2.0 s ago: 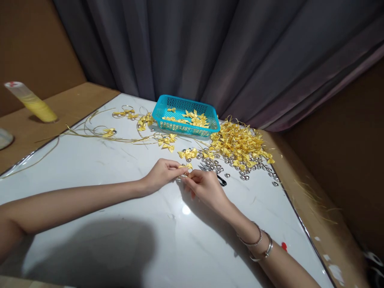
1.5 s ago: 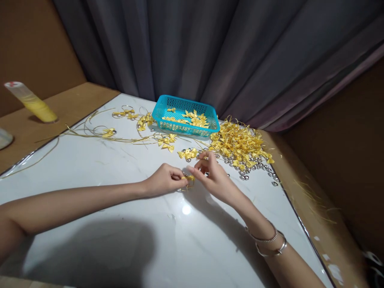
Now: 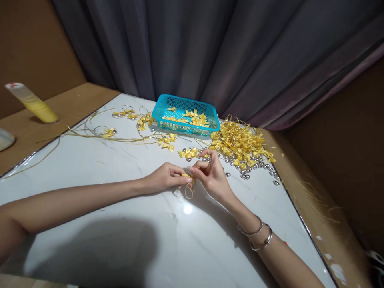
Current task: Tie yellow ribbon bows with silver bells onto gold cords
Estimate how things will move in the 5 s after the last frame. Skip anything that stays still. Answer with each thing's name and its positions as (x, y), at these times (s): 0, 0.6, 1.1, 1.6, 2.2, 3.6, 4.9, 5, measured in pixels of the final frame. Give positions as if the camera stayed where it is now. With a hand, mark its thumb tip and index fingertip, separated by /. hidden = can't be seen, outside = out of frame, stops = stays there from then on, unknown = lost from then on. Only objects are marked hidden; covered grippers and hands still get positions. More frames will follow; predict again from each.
yellow ribbon bow with bell and cord loop: (188, 178) (189, 181) (188, 178) (189, 178) (185, 176) (191, 193) stops
left hand: (192, 180)/(190, 187) (190, 176)/(184, 188) (193, 180)/(189, 187) (193, 180)/(189, 187) (190, 178)/(188, 183) (194, 198)/(191, 204) (196, 194)/(187, 199) (195, 197)/(187, 202)
right hand: (190, 166)/(201, 158) (188, 169)/(198, 159) (188, 167)/(198, 157) (189, 165)/(203, 158) (185, 168)/(191, 180) (215, 144)/(225, 159) (198, 193)/(198, 199) (199, 193)/(202, 202)

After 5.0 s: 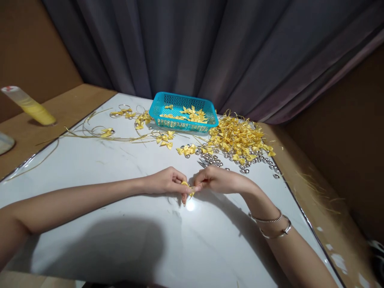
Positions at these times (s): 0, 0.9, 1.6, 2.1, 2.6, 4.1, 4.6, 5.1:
yellow ribbon bow with bell and cord loop: (188, 188) (192, 188) (192, 192) (187, 195) (187, 183) (188, 171) (184, 168) (183, 168)
black thread snips: (203, 164) (203, 164) (203, 164) (206, 163) (207, 162) (198, 177) stops
left hand: (194, 193)/(186, 197) (194, 179)/(190, 197) (192, 186)/(194, 188) (193, 186)/(191, 194) (192, 175)/(195, 179) (189, 164)/(194, 165) (186, 160)/(189, 161) (187, 162)/(191, 163)
right hand: (198, 189)/(201, 197) (202, 182)/(206, 191) (195, 180)/(202, 191) (192, 176)/(192, 180) (217, 172)/(214, 172) (191, 175)/(191, 183) stops

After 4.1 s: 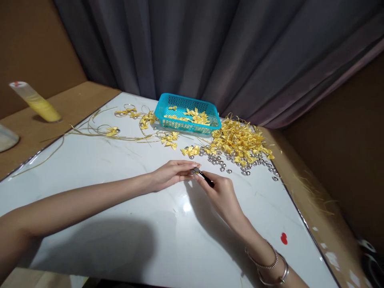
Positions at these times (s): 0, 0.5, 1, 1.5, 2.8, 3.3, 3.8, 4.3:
yellow ribbon bow with bell and cord loop: (194, 172) (190, 168) (189, 169) (189, 170) (184, 165) (179, 165) (190, 158) (196, 155)
black thread snips: (205, 178) (202, 176) (203, 176) (202, 176) (223, 175) (229, 187) stops
left hand: (195, 165)/(200, 166) (192, 161)/(195, 161) (193, 163)/(197, 164) (194, 164)/(198, 165) (193, 155)/(194, 158) (143, 133)/(139, 138) (195, 167)/(196, 173) (195, 161)/(194, 168)
right hand: (198, 175)/(196, 183) (198, 176)/(199, 186) (197, 176)/(197, 185) (196, 175)/(194, 181) (221, 178)/(223, 181) (192, 167)/(184, 168) (196, 161)/(193, 156) (199, 160)/(200, 151)

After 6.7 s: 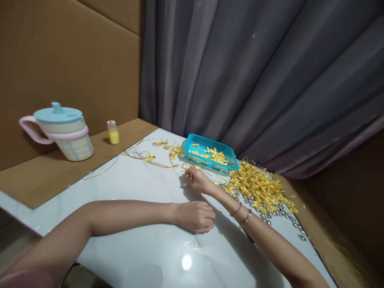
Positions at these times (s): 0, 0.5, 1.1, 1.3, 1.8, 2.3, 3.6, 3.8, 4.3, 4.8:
thin gold cord: (187, 174) (183, 178) (195, 203) (200, 212) (215, 232) (203, 242) (209, 214) (212, 207) (214, 207) (213, 210)
left hand: (212, 229)/(204, 227) (210, 240)/(197, 235) (197, 205)/(196, 215) (196, 210)/(188, 218) (192, 224)/(197, 227) (178, 241)/(183, 244) (214, 212)/(205, 212) (216, 207)/(211, 208) (217, 206)/(216, 207) (213, 213)/(210, 215)
right hand: (186, 184)/(186, 179) (180, 178)/(185, 180) (195, 196)/(199, 197) (209, 208)/(207, 210) (221, 230)/(223, 249) (208, 237)/(213, 256) (216, 216)/(213, 221) (217, 214)/(210, 211) (215, 212)/(212, 217) (217, 209)/(219, 222)

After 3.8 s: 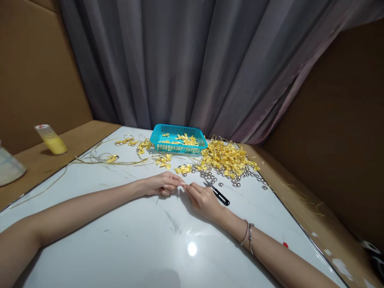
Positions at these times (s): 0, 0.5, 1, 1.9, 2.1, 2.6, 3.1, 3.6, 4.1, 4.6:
right hand: (189, 192)/(184, 191) (188, 190)/(187, 196) (188, 187)/(192, 198) (187, 188)/(189, 194) (188, 186)/(190, 190) (191, 187)/(184, 189) (190, 187)/(184, 188) (189, 191)/(181, 188) stops

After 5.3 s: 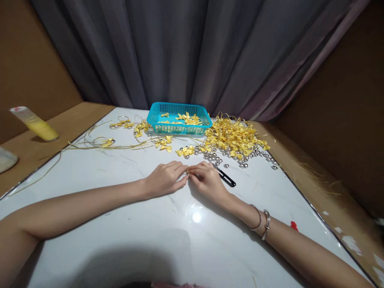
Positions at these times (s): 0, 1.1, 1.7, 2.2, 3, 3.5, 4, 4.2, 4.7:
right hand: (191, 174)/(185, 178) (192, 172)/(186, 176) (192, 172)/(187, 174) (191, 171)/(188, 173) (195, 171)/(192, 172) (193, 171)/(191, 172) (196, 171)/(193, 175) (197, 174)/(194, 176) (200, 173)/(196, 174)

